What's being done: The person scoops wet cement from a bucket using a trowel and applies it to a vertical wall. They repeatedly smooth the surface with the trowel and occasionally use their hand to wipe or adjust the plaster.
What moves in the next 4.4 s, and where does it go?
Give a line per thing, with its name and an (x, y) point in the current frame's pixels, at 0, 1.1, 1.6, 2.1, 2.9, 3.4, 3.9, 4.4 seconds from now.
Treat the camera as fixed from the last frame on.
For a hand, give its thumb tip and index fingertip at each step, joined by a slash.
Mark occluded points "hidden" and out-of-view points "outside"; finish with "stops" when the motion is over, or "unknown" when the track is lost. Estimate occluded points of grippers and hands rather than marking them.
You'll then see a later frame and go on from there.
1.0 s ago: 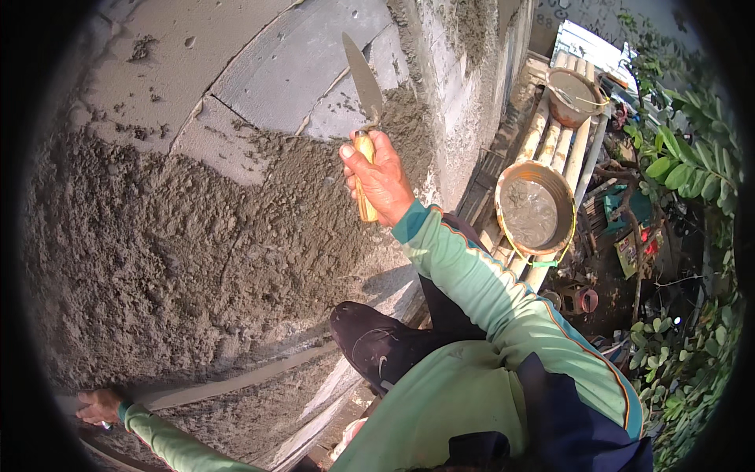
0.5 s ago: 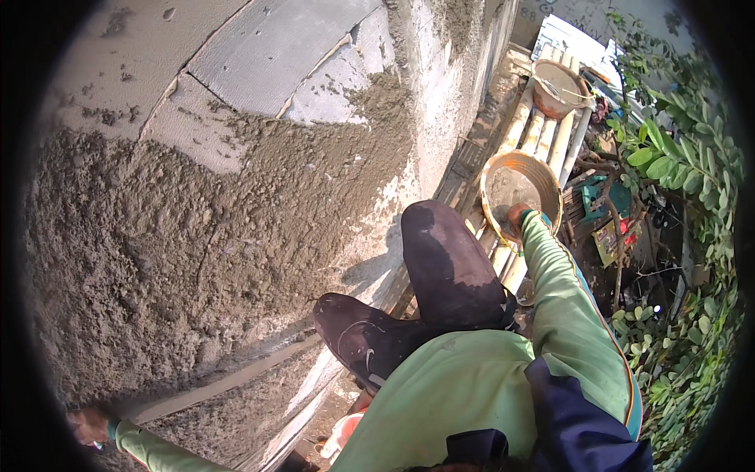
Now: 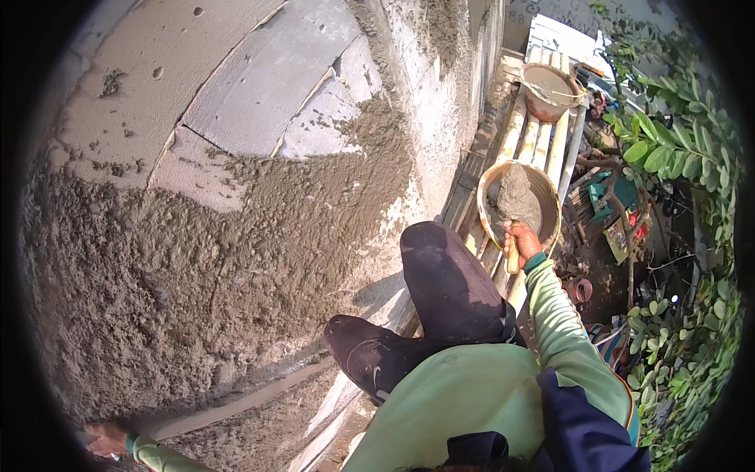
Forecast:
pointed steel trowel with yellow wooden handle: (514, 214) (496, 162) (513, 226) (542, 145) (517, 166) (510, 233) (513, 156) (375, 112)
right hand: (506, 225)/(505, 224) (493, 191)/(500, 189) (513, 223)/(514, 234) (541, 160)/(528, 144) (517, 192)/(519, 187) (521, 231)/(521, 241) (494, 178)/(491, 168) (355, 127)/(354, 128)

